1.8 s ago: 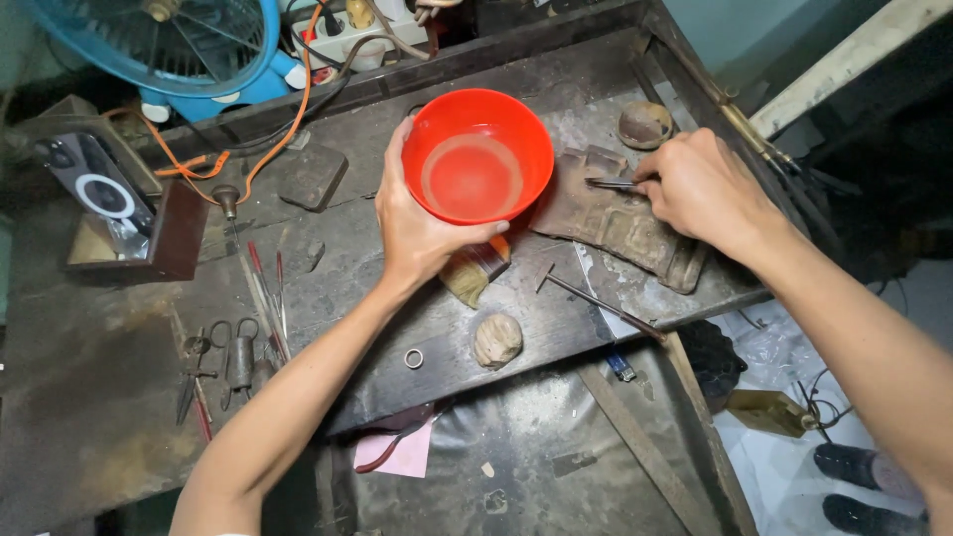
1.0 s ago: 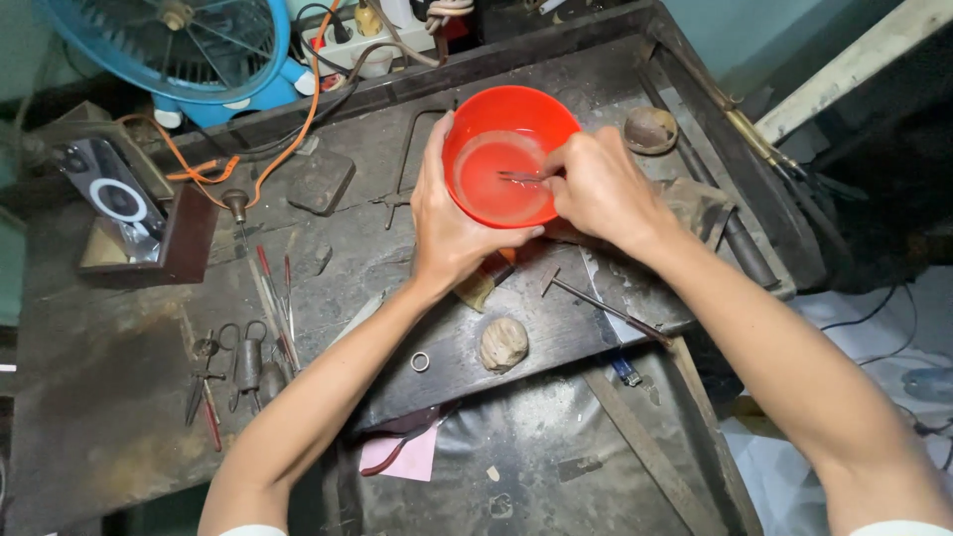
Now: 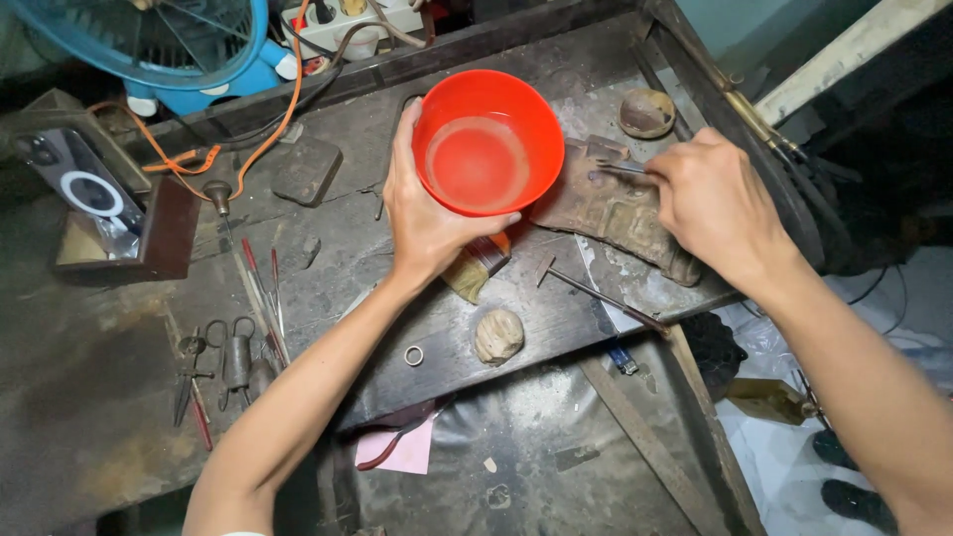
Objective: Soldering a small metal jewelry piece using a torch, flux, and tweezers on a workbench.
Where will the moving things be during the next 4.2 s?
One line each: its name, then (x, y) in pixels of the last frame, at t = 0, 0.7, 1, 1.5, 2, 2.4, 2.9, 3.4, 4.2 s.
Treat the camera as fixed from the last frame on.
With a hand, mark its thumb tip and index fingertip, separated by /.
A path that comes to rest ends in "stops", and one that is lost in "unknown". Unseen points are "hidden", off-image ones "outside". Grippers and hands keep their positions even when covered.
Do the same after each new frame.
red plastic bowl: (488, 143) (498, 144) (484, 142) (479, 142) (479, 144) (501, 149) (489, 140) (489, 144) (508, 148)
metal tweezers: (628, 168) (573, 139) (627, 181) (628, 179) (631, 171) (549, 166) (625, 155) (628, 179) (546, 171)
left hand: (520, 217)/(411, 105) (527, 221)/(423, 104) (517, 215)/(407, 108) (513, 212)/(400, 108) (514, 215)/(400, 109) (530, 221)/(429, 111) (525, 215)/(413, 106) (524, 218)/(413, 110) (537, 224)/(436, 108)
right hand: (660, 176)/(652, 178) (604, 148)/(596, 139) (651, 185)/(642, 178) (665, 183)/(647, 179) (658, 177)/(649, 169) (605, 171)/(572, 192) (649, 161)/(641, 155) (674, 184)/(645, 181) (587, 159)/(550, 173)

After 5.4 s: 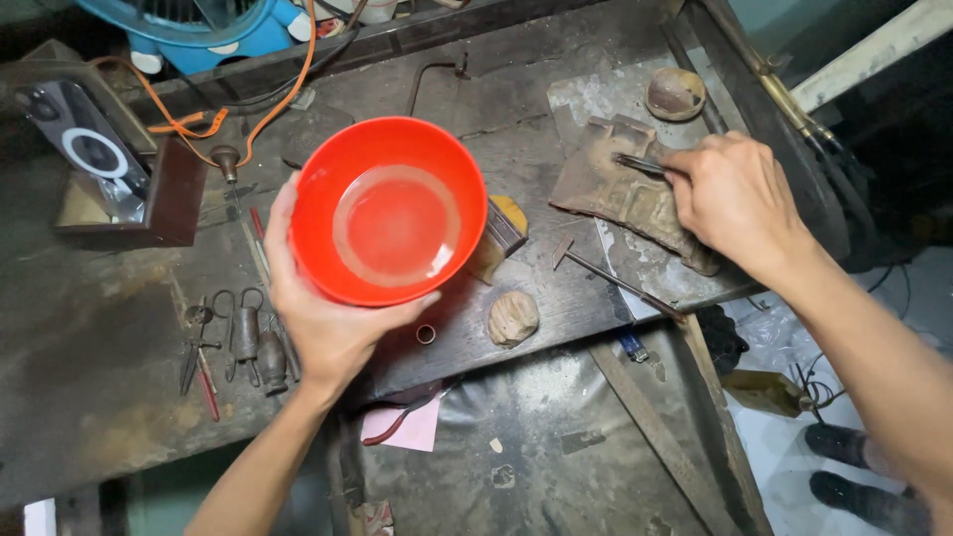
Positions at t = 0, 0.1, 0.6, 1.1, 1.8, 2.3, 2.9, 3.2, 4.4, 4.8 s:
red plastic bowl: (389, 210) (346, 234) (108, 337) outside outside (15, 274) outside outside outside outside
metal tweezers: (643, 165) (640, 168) (633, 176) (634, 172) (632, 172) (634, 171) (630, 168) (638, 167) (666, 189) (670, 199)
left hand: (434, 294)/(289, 186) (398, 316)/(238, 218) (195, 373)/outside (69, 339)/outside (62, 276)/outside (52, 269)/outside (60, 264)/outside (49, 255)/outside (39, 212)/outside (20, 214)/outside
right hand: (676, 172)/(663, 160) (661, 184)/(658, 171) (648, 198)/(658, 192) (651, 193)/(661, 185) (653, 195)/(660, 189) (644, 196)/(652, 188) (670, 185)/(661, 187) (658, 170)/(671, 185) (679, 189)/(678, 189) (678, 201)/(676, 196)

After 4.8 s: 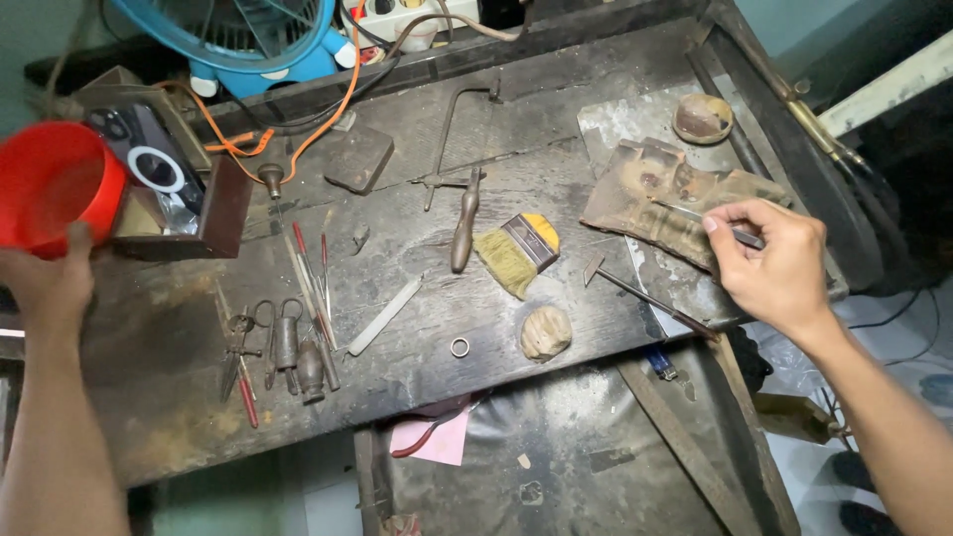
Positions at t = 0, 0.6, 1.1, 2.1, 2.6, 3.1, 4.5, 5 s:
metal tweezers: (703, 219) (623, 343) (630, 279) (640, 290) stops
small dark metal scissors: (276, 332) (276, 332) (276, 332) (276, 332) (276, 332) (265, 335) (577, 383) (573, 386)
tiny metal solder piece: (652, 201) (581, 343) (555, 382) (497, 469) hidden hidden (544, 363) (538, 366)
left hand: (83, 225)/(24, 215) (438, 429)/(419, 405) (575, 371)/(584, 354) (477, 486)/(497, 471) (496, 488)/(497, 472) (487, 495)/(488, 500) (542, 370)/(539, 354) (537, 372)/(528, 344)
right hand: (711, 221)/(709, 216) (634, 337)/(632, 344) (649, 283)/(648, 280) (533, 367)/(533, 358) (338, 349)/(325, 349) (263, 308)/(236, 323) (554, 411)/(587, 376) (552, 410)/(593, 398)

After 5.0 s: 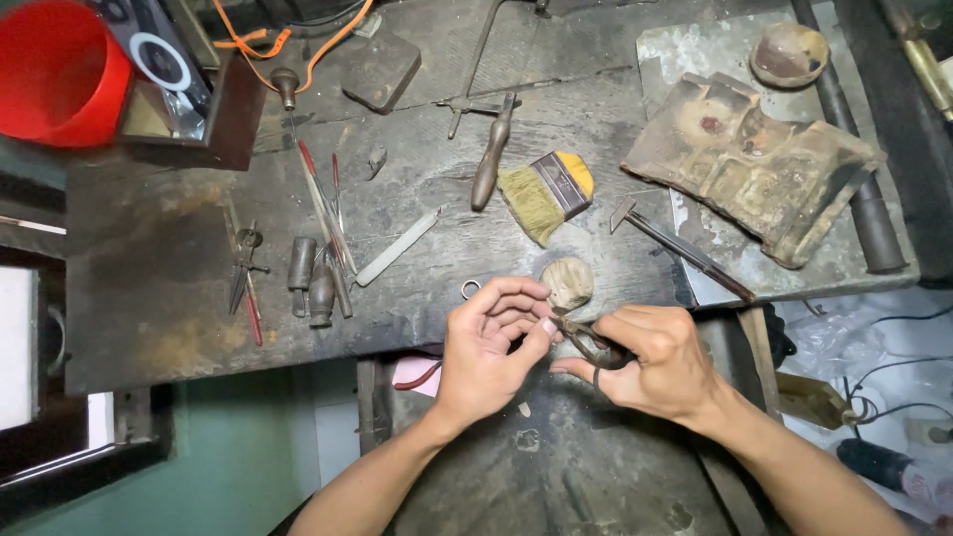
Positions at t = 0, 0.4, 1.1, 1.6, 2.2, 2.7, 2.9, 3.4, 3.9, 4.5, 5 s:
small dark metal scissors: (587, 341) (586, 344) (578, 350) (546, 353) (534, 357) (522, 343) (538, 363) (526, 436) stops
tiny metal solder piece: (552, 316) (550, 315) (545, 319) (510, 323) (498, 327) (489, 318) hidden hidden hidden (518, 357) (531, 338)
left hand: (550, 321)/(545, 292) (551, 322)/(552, 292) (545, 326)/(561, 314) (510, 330)/(523, 319) (500, 335)/(511, 324) (487, 334)/(493, 308) (451, 316)/(455, 300) (498, 330)/(488, 304) (476, 345)/(485, 339) (509, 360)/(503, 321) (524, 339)/(528, 306)
right hand: (561, 362)/(606, 355) (561, 360)/(605, 359) (557, 368)/(604, 372) (527, 379)/(571, 375) (516, 380)/(559, 378) (511, 360)/(546, 369) (531, 391)/(557, 376) (560, 450)/(549, 445) (536, 389)/(550, 383) (529, 361)/(524, 353) (543, 345)/(536, 337)

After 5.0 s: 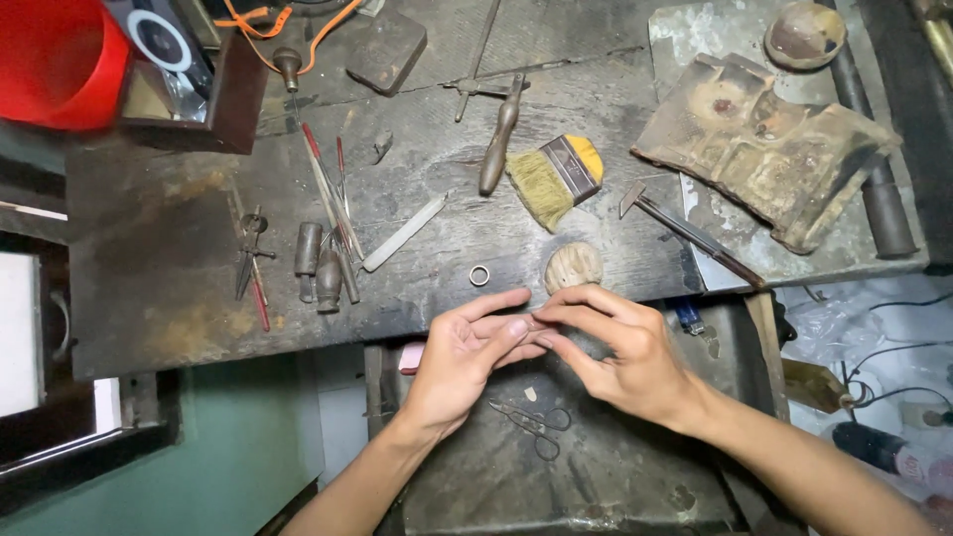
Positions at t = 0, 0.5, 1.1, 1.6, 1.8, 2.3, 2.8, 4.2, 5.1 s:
small dark metal scissors: (532, 423) (532, 423) (532, 423) (532, 423) (514, 417) (528, 419) (529, 348) (520, 340) (512, 336)
tiny metal solder piece: (533, 323) hidden hidden hidden hidden hidden (506, 331) (503, 324) (491, 318)
left hand: (526, 324)/(530, 291) (476, 317)/(471, 297) (423, 272)/(420, 275) (455, 302)/(459, 292) (464, 305)/(469, 297) (478, 318)/(470, 302) (500, 332)/(479, 315) (504, 328)/(492, 284) (502, 324)/(508, 302)
right hand: (545, 329)/(538, 322) (556, 325)/(551, 327) (522, 304)/(507, 296) (541, 453)/(547, 429) (580, 456)/(552, 436) (561, 430)/(533, 421) (516, 393)/(555, 337) (510, 370)/(560, 360) (507, 368)/(555, 359)

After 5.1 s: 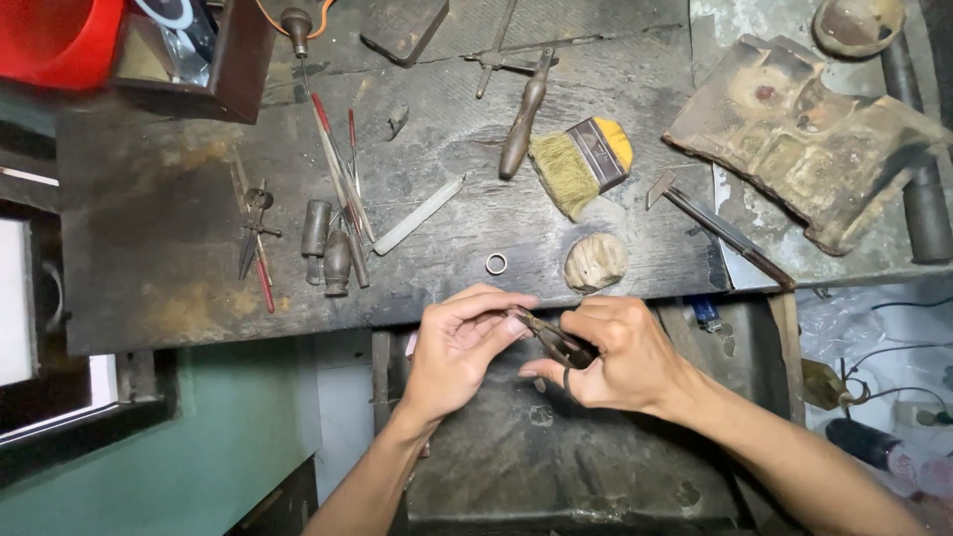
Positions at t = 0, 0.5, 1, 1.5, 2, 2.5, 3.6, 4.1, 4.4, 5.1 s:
metal tweezers: (718, 228) (718, 228) (718, 228) (718, 228) (718, 228) (718, 228) (718, 228) (718, 228) (705, 217) (704, 214)
small dark metal scissors: (555, 341) (552, 341) (543, 328) (561, 344) (548, 406) (546, 408) (553, 412) (560, 421) stops
small square flux container: hidden hidden hidden hidden hidden hidden outside (442, 158) (463, 291) (471, 294)
left hand: (527, 319)/(533, 296) (521, 317)/(531, 307) (512, 309)/(518, 292) (475, 308)/(478, 282) (433, 287)/(459, 261) (428, 273)/(446, 255) outside (410, 227)/(453, 192) (422, 324)/(490, 288) (474, 312)/(438, 260)
right hand: (528, 364)/(578, 356) (528, 365)/(578, 360) (527, 347)/(568, 354) (552, 368)/(589, 367) (564, 433)/(567, 421) (559, 434)/(572, 426) (548, 418)/(559, 412) (732, 244)/(736, 220) (726, 215)/(725, 194) (727, 212)/(729, 193)

